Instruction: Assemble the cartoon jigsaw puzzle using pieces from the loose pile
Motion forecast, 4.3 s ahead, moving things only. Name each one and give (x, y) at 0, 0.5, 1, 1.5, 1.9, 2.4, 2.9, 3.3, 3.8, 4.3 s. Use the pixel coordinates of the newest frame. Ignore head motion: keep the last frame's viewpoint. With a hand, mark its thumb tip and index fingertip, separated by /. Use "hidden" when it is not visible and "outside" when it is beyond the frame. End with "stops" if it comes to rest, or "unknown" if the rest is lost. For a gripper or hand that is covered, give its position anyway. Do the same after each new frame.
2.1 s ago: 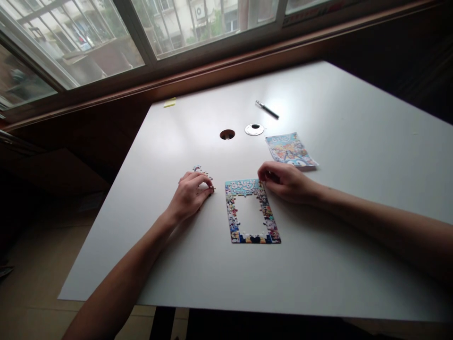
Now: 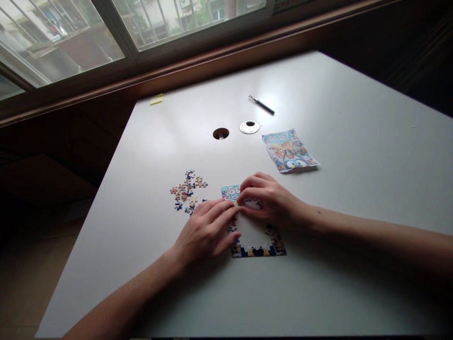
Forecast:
left hand: (238, 235)/(242, 209) (238, 236)/(241, 208) (237, 235)/(240, 209) (234, 232)/(242, 212) (231, 230)/(242, 217) (184, 195)/(187, 196) (193, 206)/(196, 183) (192, 205)/(196, 184) (191, 204)/(196, 185) (190, 201)/(195, 200)
right hand: (241, 207)/(241, 205) (240, 207)/(240, 205) (248, 207)/(234, 205) (252, 204)/(242, 208) (254, 205)/(242, 209) (259, 197)/(245, 200) (263, 192)/(254, 194) stops

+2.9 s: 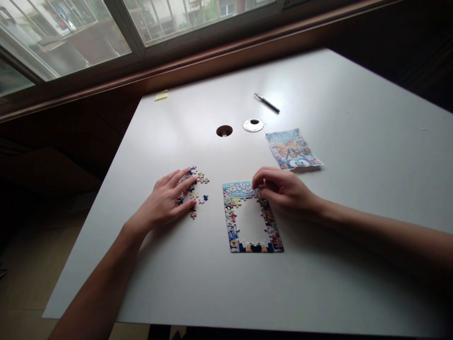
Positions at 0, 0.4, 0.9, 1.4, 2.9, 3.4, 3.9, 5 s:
red-orange jigsaw piece: hidden hidden hidden hidden (184, 189) (165, 189) (167, 197) (167, 197)
left hand: (194, 201)/(198, 179) (193, 200)/(198, 179) (192, 199)/(198, 180) (192, 196)/(197, 195) (183, 191)/(188, 190) (165, 189)/(167, 187) (169, 187)/(170, 187) (185, 197)/(197, 187)

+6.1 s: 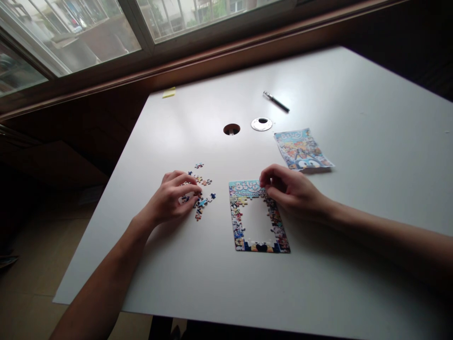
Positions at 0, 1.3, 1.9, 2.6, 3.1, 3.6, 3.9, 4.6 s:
red-orange jigsaw piece: (173, 193) (173, 193) (174, 193) (173, 194) (173, 197) (174, 198) (171, 199) (199, 193)
left hand: (196, 196)/(202, 193) (188, 190)/(190, 191) (171, 191)/(174, 190) (170, 194)/(173, 194) (172, 198)/(171, 198) (174, 202)/(175, 198) (172, 204)/(171, 200) (197, 200)/(194, 189)

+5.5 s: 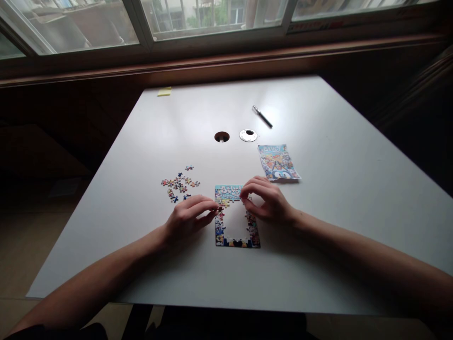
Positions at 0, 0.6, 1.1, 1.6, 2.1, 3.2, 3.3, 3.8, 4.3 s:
red-orange jigsaw piece: (220, 208) (232, 204) stops
left hand: (214, 213)/(220, 209) (230, 208)/(228, 204) (225, 205)/(227, 195) (218, 213)/(227, 209) (220, 213)/(228, 208) (224, 216)/(233, 203) stops
right hand: (246, 199)/(243, 199) (237, 206)/(235, 205) (239, 200)/(238, 201) (243, 201)/(241, 202) (241, 203)/(241, 203) (243, 202)/(238, 204) (245, 202)/(237, 204) stops

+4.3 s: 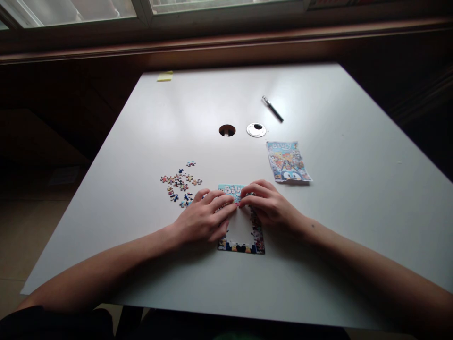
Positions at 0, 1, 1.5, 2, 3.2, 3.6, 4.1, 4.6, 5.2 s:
left hand: (226, 221)/(240, 206) (226, 220)/(239, 206) (226, 220)/(240, 206) (226, 219)/(239, 206) (187, 205)/(190, 202) (185, 201)/(186, 200) (185, 199)/(190, 196) (184, 196)/(189, 194) (166, 198)/(165, 203)
right hand: (253, 202)/(242, 208) (249, 204)/(242, 207) (249, 204)/(242, 207) (250, 204)/(242, 207) (263, 193)/(253, 193) stops

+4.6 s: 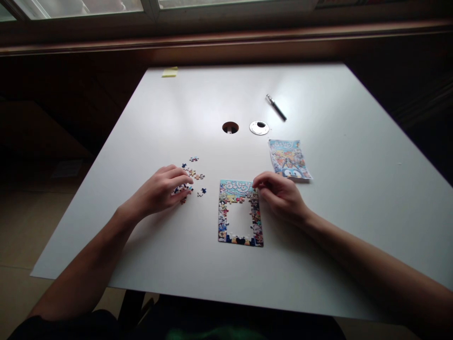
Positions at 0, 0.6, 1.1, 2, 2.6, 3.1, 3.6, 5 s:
left hand: (187, 190)/(191, 187) (170, 190)/(169, 195) stops

